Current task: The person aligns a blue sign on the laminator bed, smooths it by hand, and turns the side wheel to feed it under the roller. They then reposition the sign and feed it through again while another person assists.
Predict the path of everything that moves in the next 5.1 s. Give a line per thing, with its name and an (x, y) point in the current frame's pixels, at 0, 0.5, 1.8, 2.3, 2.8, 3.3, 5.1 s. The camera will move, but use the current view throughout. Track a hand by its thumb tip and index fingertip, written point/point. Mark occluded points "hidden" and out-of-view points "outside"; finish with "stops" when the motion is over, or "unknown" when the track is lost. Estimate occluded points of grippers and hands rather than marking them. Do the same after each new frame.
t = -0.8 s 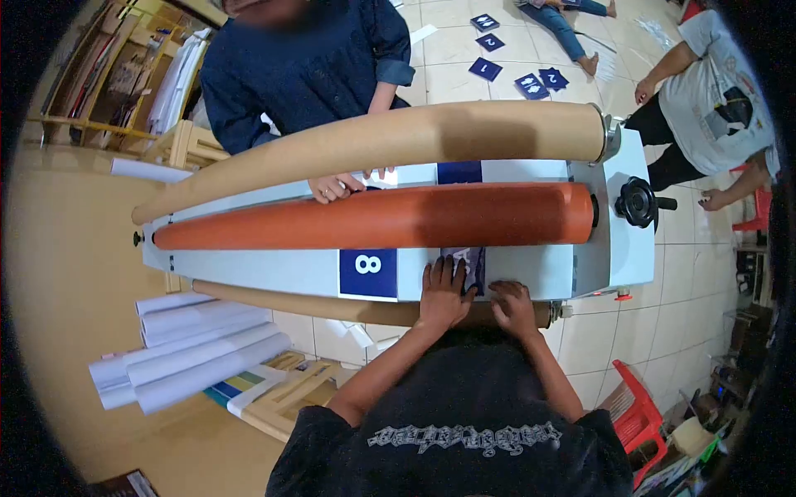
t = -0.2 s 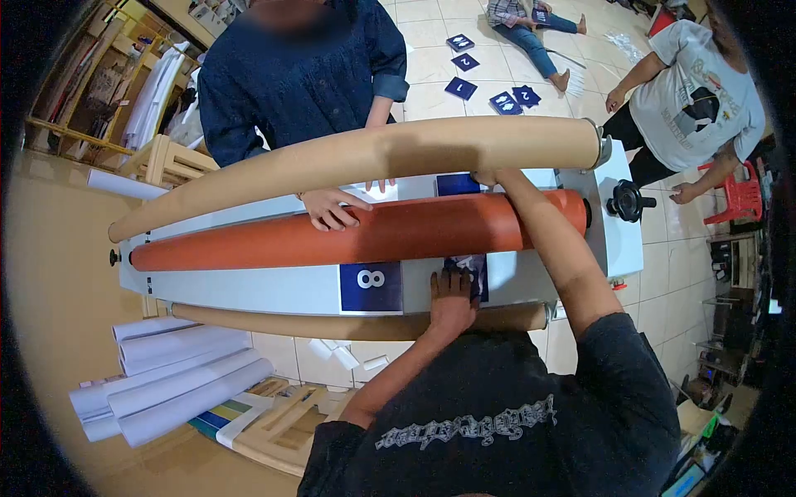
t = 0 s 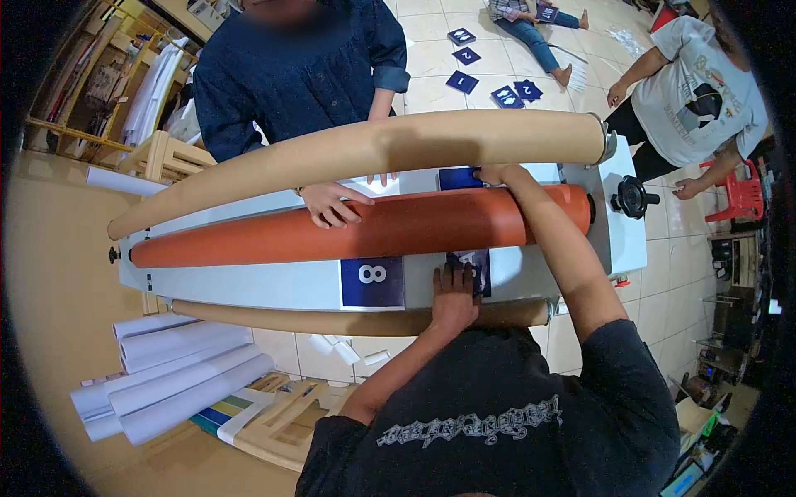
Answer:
left hand: (477, 296)/(466, 267) (474, 299)/(466, 268) (469, 184)/(464, 165) (459, 305)/(461, 285) (461, 302)/(457, 281) (459, 303)/(457, 286) (454, 303)/(456, 288)

